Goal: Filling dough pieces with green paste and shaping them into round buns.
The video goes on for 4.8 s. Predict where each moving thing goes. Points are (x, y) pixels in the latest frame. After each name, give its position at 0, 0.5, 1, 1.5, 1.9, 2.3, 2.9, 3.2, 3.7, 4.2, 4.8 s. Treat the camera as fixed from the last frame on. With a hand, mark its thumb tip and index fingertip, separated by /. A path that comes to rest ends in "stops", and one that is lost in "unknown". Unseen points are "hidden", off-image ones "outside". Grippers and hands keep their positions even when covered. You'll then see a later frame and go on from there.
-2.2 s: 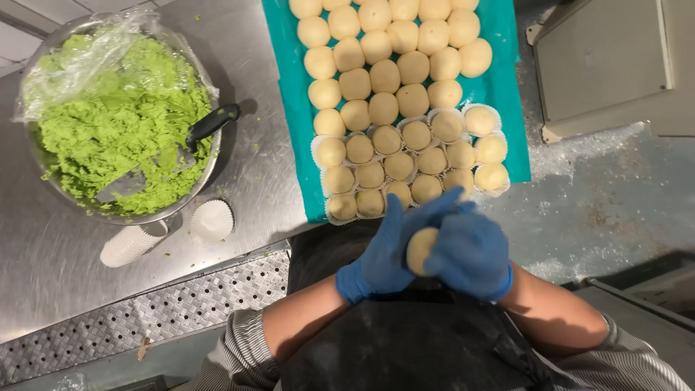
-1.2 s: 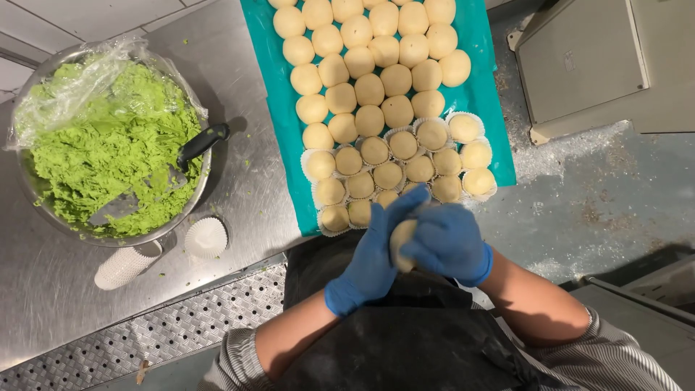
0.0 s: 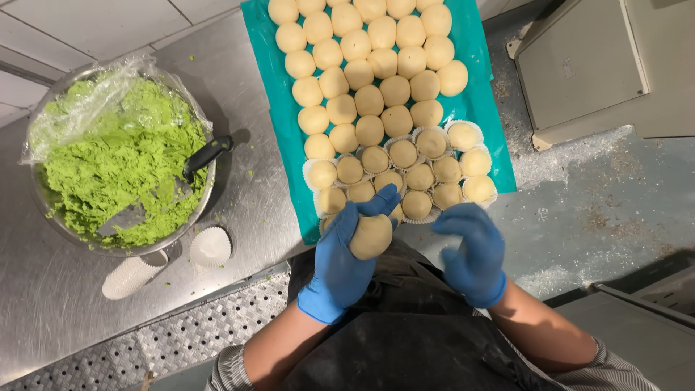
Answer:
round pale dough bun: (370, 236) (367, 268) (300, 263) hidden hidden hidden (211, 211) (288, 179) (387, 165) (430, 140) (456, 102)
white fluted paper cup: hidden hidden hidden hidden hidden hidden (250, 191) (310, 197) (384, 163) (426, 148) (446, 125)
short stack of white paper cups: (211, 248) (211, 248) (211, 248) (211, 248) (223, 245) (237, 222) (229, 229) stops
left hand: (347, 205)/(383, 191) (295, 239)/(384, 190) (250, 217)/(303, 182) (213, 246)/(200, 244) (224, 239)/(222, 241) (236, 225)/(230, 223) (251, 189)/(260, 178) (306, 193)/(323, 192) (356, 186)/(376, 184) (361, 201)/(358, 178) (347, 204)/(353, 192)
right hand: (441, 246)/(440, 226) (360, 285)/(362, 234) (315, 279)/(306, 260) (241, 235)/(249, 217) (236, 231)/(248, 226) (252, 204)/(261, 203) (277, 194)/(267, 192) (324, 179)/(318, 164) (372, 194)/(379, 159) (429, 150)/(433, 128) (445, 116)/(444, 108)

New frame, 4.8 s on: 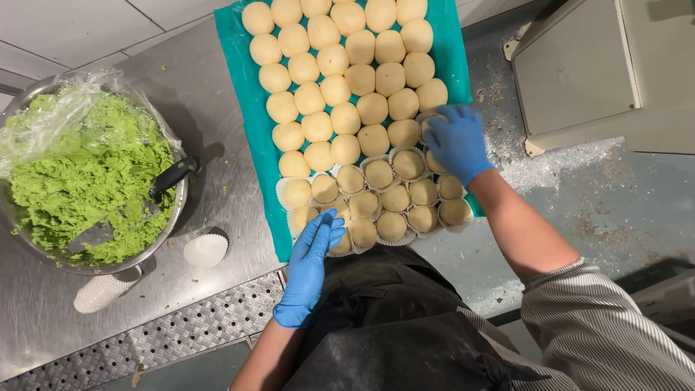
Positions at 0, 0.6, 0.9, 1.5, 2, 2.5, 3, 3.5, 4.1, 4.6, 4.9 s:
pale dough piece: (404, 134) (404, 134) (412, 139) (371, 211) (401, 217) (394, 223) (396, 234) stops
white fluted paper cup: (425, 146) (446, 122) stops
left hand: (323, 228)/(331, 213) (325, 226)/(333, 210) (324, 225)/(333, 210) (339, 208)/(362, 184) (396, 232)/(394, 204) (383, 230)/(376, 224) (368, 243)/(379, 216) (380, 239)/(372, 216) (381, 238)/(377, 225) (379, 246)/(375, 231) (386, 245)/(381, 227)
right hand: (427, 132)/(426, 124) (408, 151)/(411, 131) (409, 151)/(412, 128) (379, 255)/(366, 236) (421, 210)/(400, 193) (402, 222)/(400, 204) (390, 244)/(390, 188) (401, 227)/(396, 210) (402, 245)/(405, 217) (393, 252)/(389, 217) (393, 247)/(395, 216)

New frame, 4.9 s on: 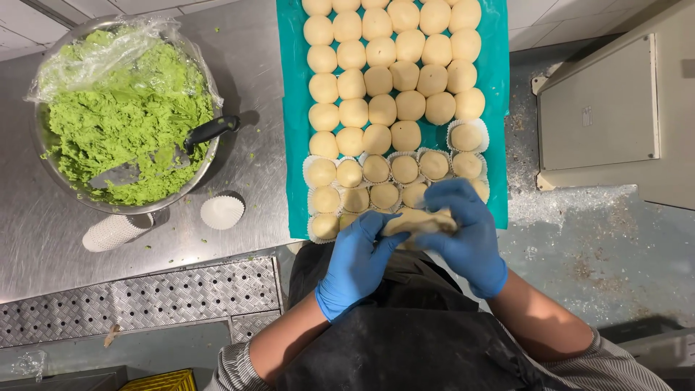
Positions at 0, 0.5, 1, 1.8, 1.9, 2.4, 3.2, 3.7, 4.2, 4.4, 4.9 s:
pale dough piece: (418, 225) (409, 226) (324, 236) (96, 252) (95, 251) (93, 250) (85, 248) (64, 248) (39, 214) (27, 217) (83, 215)
black-handled kitchen knife: (167, 153) (167, 153) (167, 153) (177, 175) (160, 169) (134, 121) (176, 130) (184, 120) stops
small lump of green paste: hidden hidden hidden hidden hidden hidden hidden hidden (46, 208) (40, 215) (83, 211)
left hand: (402, 237)/(400, 218) (392, 233)/(384, 219) (309, 241)/(307, 226) (65, 255)/(96, 237) (62, 255)/(95, 237) (57, 255)/(93, 237) (48, 255)/(85, 236) (28, 258)/(67, 235) (11, 214)/(46, 189) outside/(38, 189) (68, 217)/(85, 197)
right hand: (411, 238)/(419, 208) (414, 223)/(418, 188) (325, 244)/(322, 221) (212, 172)/(215, 149) (189, 166)/(196, 143) (134, 124)/(138, 108) (185, 140)/(177, 116) (109, 185)/(90, 183) (55, 219)/(37, 193) (67, 224)/(43, 203) (103, 192)/(78, 178)

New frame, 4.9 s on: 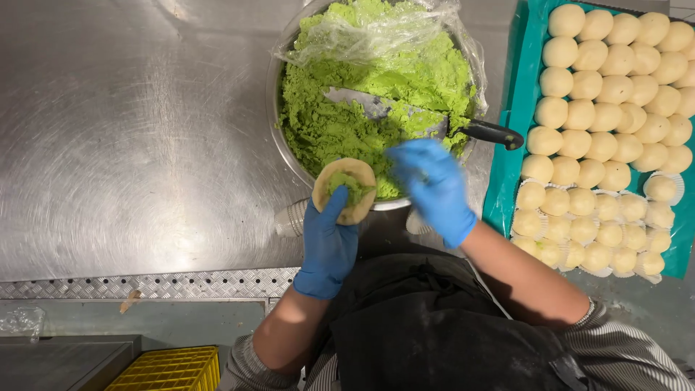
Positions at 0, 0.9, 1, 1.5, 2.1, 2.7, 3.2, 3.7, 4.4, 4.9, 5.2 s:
pale dough piece: (344, 191) (438, 203) (456, 207) (529, 217) (635, 263) (657, 285) (665, 293) (660, 275) (676, 292) (674, 313) (686, 291)
small lump of green paste: (344, 187) (437, 201) (453, 205) (531, 213) (638, 259) (660, 277) (668, 288) (663, 275) (676, 294) hidden hidden
left hand: (338, 192)/(338, 170) (427, 197)/(438, 181) (448, 202)/(458, 185) (528, 218)/(528, 200) (649, 267)/(644, 243) outside/(680, 259) outside/(686, 283) (687, 273)/(670, 254) outside outside/(688, 289) outside
right hand: (393, 176)/(381, 156) (470, 224)/(466, 205) (486, 229)/(487, 213) (568, 227)/(576, 217) (655, 271)/(667, 262) (665, 286)/(666, 269) (674, 308)/(686, 294) (678, 277)/(673, 270) (675, 295)/(680, 275) (676, 321)/(676, 299) (687, 293)/outside

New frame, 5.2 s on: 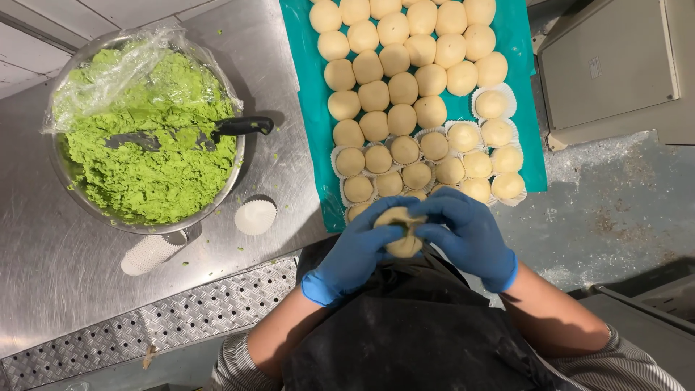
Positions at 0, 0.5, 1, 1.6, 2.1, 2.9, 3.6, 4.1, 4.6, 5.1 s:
pale dough piece: (401, 231) (396, 260) (394, 239) (385, 249) (390, 264) (388, 246) (398, 240) (405, 236) (380, 216) (394, 254)
left hand: (399, 231)/(415, 203) (401, 251)/(420, 226) (393, 233)/(414, 214) (348, 199)/(422, 189) (356, 186)/(445, 204) (385, 218)/(430, 195) (375, 197)/(429, 191) (384, 198)/(411, 182) (381, 199)/(389, 199) (404, 268)/(418, 200)
right hand: (414, 230)/(416, 213) (409, 264)/(401, 234) (410, 251)/(411, 237) (392, 258)/(402, 230) (388, 295)/(398, 269) (386, 260)/(394, 236) (398, 250)/(413, 240) (406, 233)/(415, 226) (504, 194)/(465, 188) (429, 252)/(396, 218)

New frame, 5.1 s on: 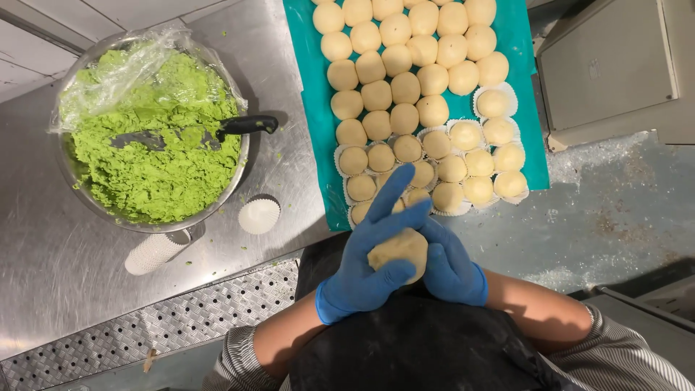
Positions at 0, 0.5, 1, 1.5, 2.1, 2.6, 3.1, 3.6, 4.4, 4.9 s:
pale dough piece: (399, 255) (396, 243) hidden hidden (297, 207) (297, 195) (297, 195) (297, 193) (299, 207) (457, 126)
white fluted paper cup: hidden hidden hidden hidden hidden hidden (251, 234) (251, 242) (311, 210) (454, 131)
short stack of white paper cups: (258, 215) (258, 215) (258, 215) (258, 215) (258, 215) (260, 222) (242, 232) (255, 188) stops
left hand: (410, 268)/(423, 201) (375, 215)/(396, 172) (266, 225)/(370, 160) (225, 222)/(318, 180) (182, 251)/(202, 229) (195, 248)/(215, 236) (243, 239)/(249, 217) (235, 239)/(246, 228) (300, 198)/(324, 184) (354, 193)/(370, 174)
right hand: (433, 254)/(399, 219) (387, 286)/(396, 233) (356, 309)/(349, 272) (289, 304)/(274, 276) (286, 212)/(289, 199) (268, 213)/(272, 206) (255, 223)/(261, 217) (303, 199)/(299, 181) (313, 205)/(301, 181) (451, 136)/(451, 116)

